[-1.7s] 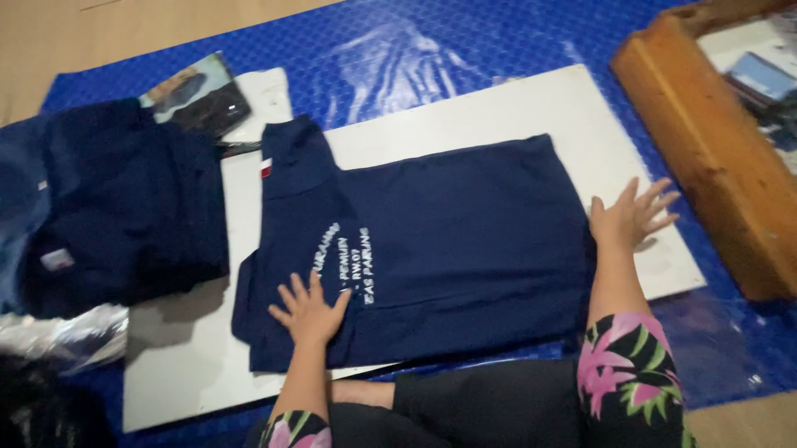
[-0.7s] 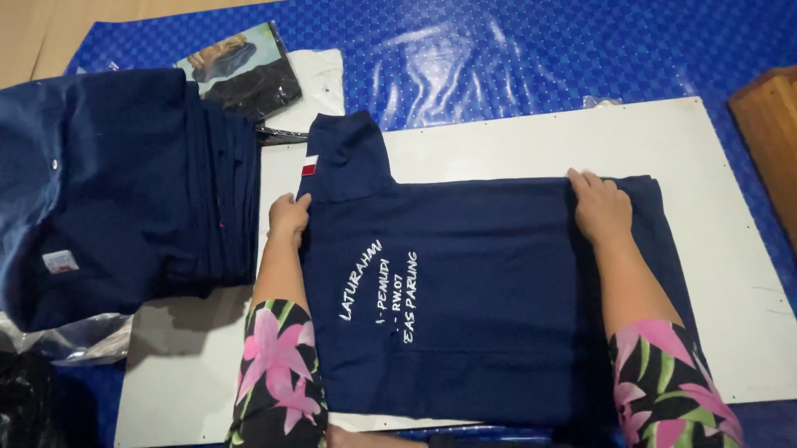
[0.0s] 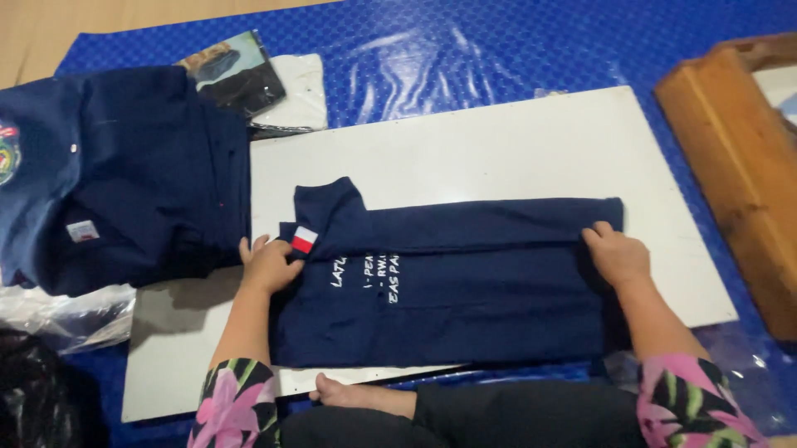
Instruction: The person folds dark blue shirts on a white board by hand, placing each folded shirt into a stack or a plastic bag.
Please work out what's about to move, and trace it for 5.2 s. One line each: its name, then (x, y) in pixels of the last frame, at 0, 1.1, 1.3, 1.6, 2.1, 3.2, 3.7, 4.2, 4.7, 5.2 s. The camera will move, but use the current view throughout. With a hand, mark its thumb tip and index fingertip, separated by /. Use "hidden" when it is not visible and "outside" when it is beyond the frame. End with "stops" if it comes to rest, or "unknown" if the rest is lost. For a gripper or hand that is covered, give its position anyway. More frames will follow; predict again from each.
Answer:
left hand: (302, 263)/(295, 259) (304, 233)/(292, 234) (293, 235)/(290, 228) (290, 258)/(289, 242) (294, 310)/(284, 302) (288, 347)/(295, 334) (287, 304)/(282, 297) (269, 262)/(267, 271) (285, 224)/(279, 235) (263, 212)/(269, 221)
right hand: (595, 243)/(589, 234) (385, 218)/(385, 211) (358, 216)/(370, 196) (360, 242)/(357, 214) (350, 328)/(342, 277) (355, 335)/(357, 323) (342, 308)/(334, 282) (369, 258)/(381, 243) (553, 226)/(578, 218) (550, 225)/(575, 217)

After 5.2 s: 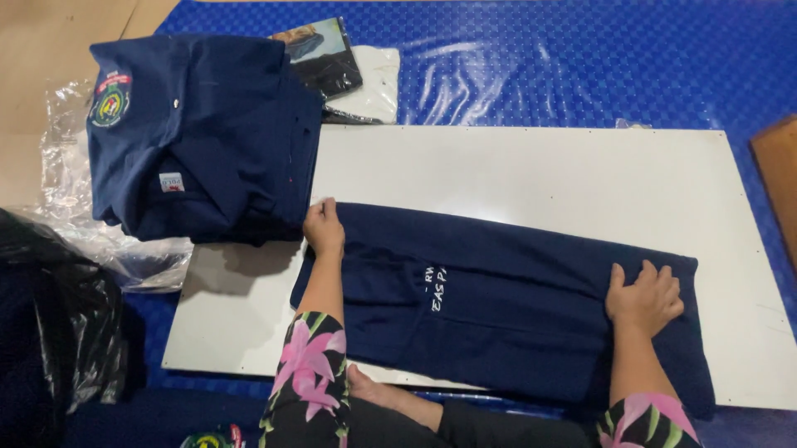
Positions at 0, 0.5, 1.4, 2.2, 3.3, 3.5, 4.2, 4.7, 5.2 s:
dark blue polo shirt with white lettering: (504, 305) (500, 303) (500, 305) (488, 303) (484, 316) (458, 314) (449, 304) stops
left hand: (328, 199)/(330, 208) (340, 196)/(326, 200) (391, 247)/(365, 217) (382, 286)/(363, 250) (584, 319)/(571, 306) (597, 289)/(590, 286) (577, 306)/(562, 279) (598, 392)/(590, 349) (596, 339)/(577, 315)
right hand: (618, 267)/(647, 264) (618, 267)/(649, 264) (620, 268)/(653, 263) (656, 310)/(689, 287) (659, 367)/(673, 335) (627, 369)/(633, 317) (588, 294)/(601, 271) (610, 316)/(616, 307) (597, 386)/(607, 363)

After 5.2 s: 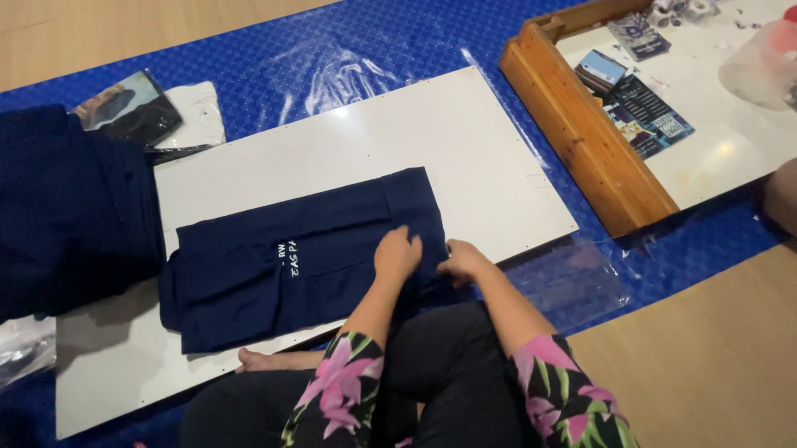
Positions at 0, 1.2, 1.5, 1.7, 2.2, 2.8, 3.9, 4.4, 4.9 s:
dark blue polo shirt with white lettering: (309, 261) (326, 240) (317, 253) (328, 229) (345, 221) (345, 222) (349, 228) (347, 228) (339, 228)
left hand: (418, 237)/(407, 228) (301, 229)/(286, 221) (265, 272)/(256, 262) (318, 259)/(302, 262) (273, 269)/(284, 280) (285, 271)/(284, 264) (293, 273)/(290, 277) (301, 276)/(296, 282) (278, 264)/(260, 255)
right hand: (438, 272)/(444, 255) (376, 326)/(379, 310) (378, 324)/(378, 305) (399, 270)/(400, 261) (401, 230)/(415, 239) (417, 245)/(420, 241) (410, 252)/(418, 248) (398, 252)/(410, 250) (406, 228)/(411, 212)

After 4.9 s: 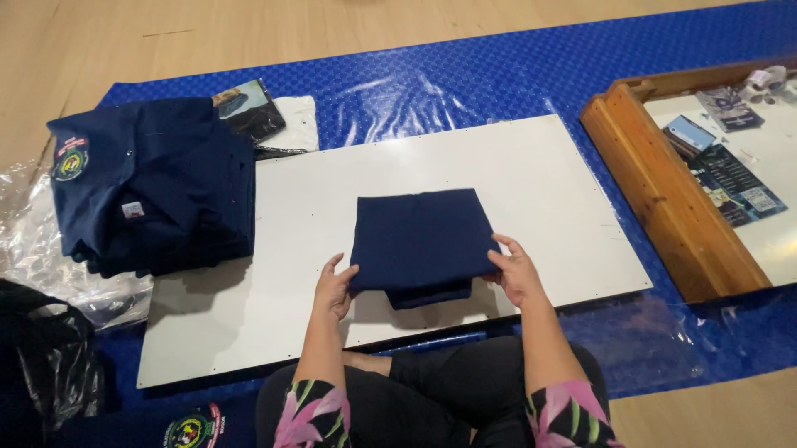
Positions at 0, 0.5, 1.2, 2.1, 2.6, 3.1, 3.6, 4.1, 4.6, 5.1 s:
dark blue polo shirt with white lettering: (421, 241) (419, 270) (407, 254) (405, 254) (412, 268) (402, 274) stops
left hand: (359, 265)/(341, 254) (323, 240)/(321, 237) (354, 298)/(341, 301) (343, 285)/(342, 288) (360, 298)/(348, 306) (342, 226)/(347, 225) (345, 235)/(341, 239) (335, 223)/(332, 224) (357, 243)/(357, 233) (347, 240)/(331, 229)
right hand: (487, 251)/(491, 237) (500, 216)/(494, 200) (464, 270)/(475, 269) (471, 255)/(472, 260) (465, 274)/(478, 284) (441, 224)/(439, 220) (432, 226)/(435, 214) (433, 228)/(438, 213) (441, 231)/(435, 214) (466, 212)/(474, 204)

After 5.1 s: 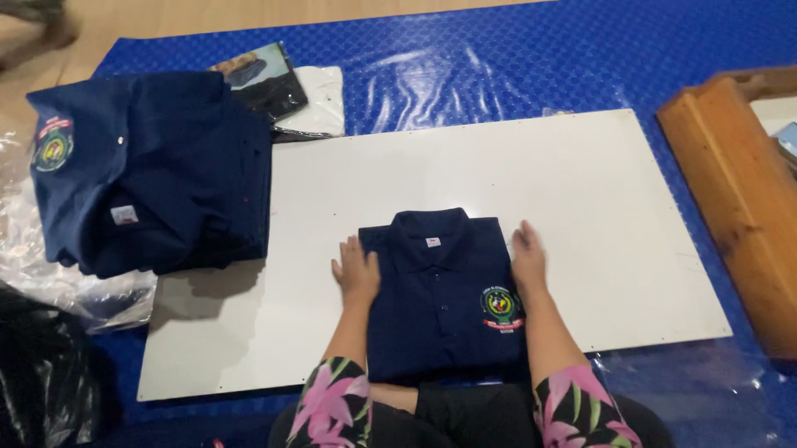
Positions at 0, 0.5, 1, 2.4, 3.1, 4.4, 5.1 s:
dark blue polo shirt with white lettering: (438, 299) (430, 303) (407, 354) outside outside outside outside
left hand: (373, 255)/(355, 239) (367, 259)/(360, 270) (349, 261)/(343, 256) outside outside outside outside
right hand: (517, 234)/(526, 224) (492, 264)/(502, 271) (503, 244)/(500, 233) outside outside outside outside

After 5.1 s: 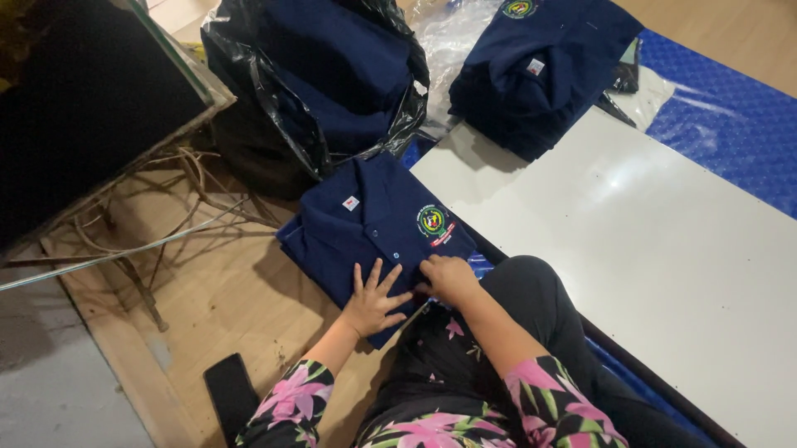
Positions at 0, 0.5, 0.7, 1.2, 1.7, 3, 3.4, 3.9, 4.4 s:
dark blue polo shirt with white lettering: (374, 243) (374, 239) (377, 237) (375, 229) (394, 228) stops
dark blue polo shirt: (339, 68) (339, 68) (339, 68) (339, 68) (337, 53) (354, 54) (414, 132) (644, 221) (662, 273)
left hand: (407, 317)/(412, 293) (391, 342)/(399, 314) (382, 340)/(380, 334) (402, 299)/(393, 296) (392, 96)/(335, 72) (407, 90)/(406, 86) (496, 154)/(500, 129) (630, 284)/(652, 280) (618, 283)/(611, 278)
right hand: (418, 289)/(428, 273) (462, 239)/(464, 224) (464, 245)/(467, 239) (464, 235)/(467, 223) (462, 222)/(466, 213) (489, 184)/(483, 184) (544, 181)/(502, 174) (701, 288)/(716, 289) (739, 369)/(744, 403)

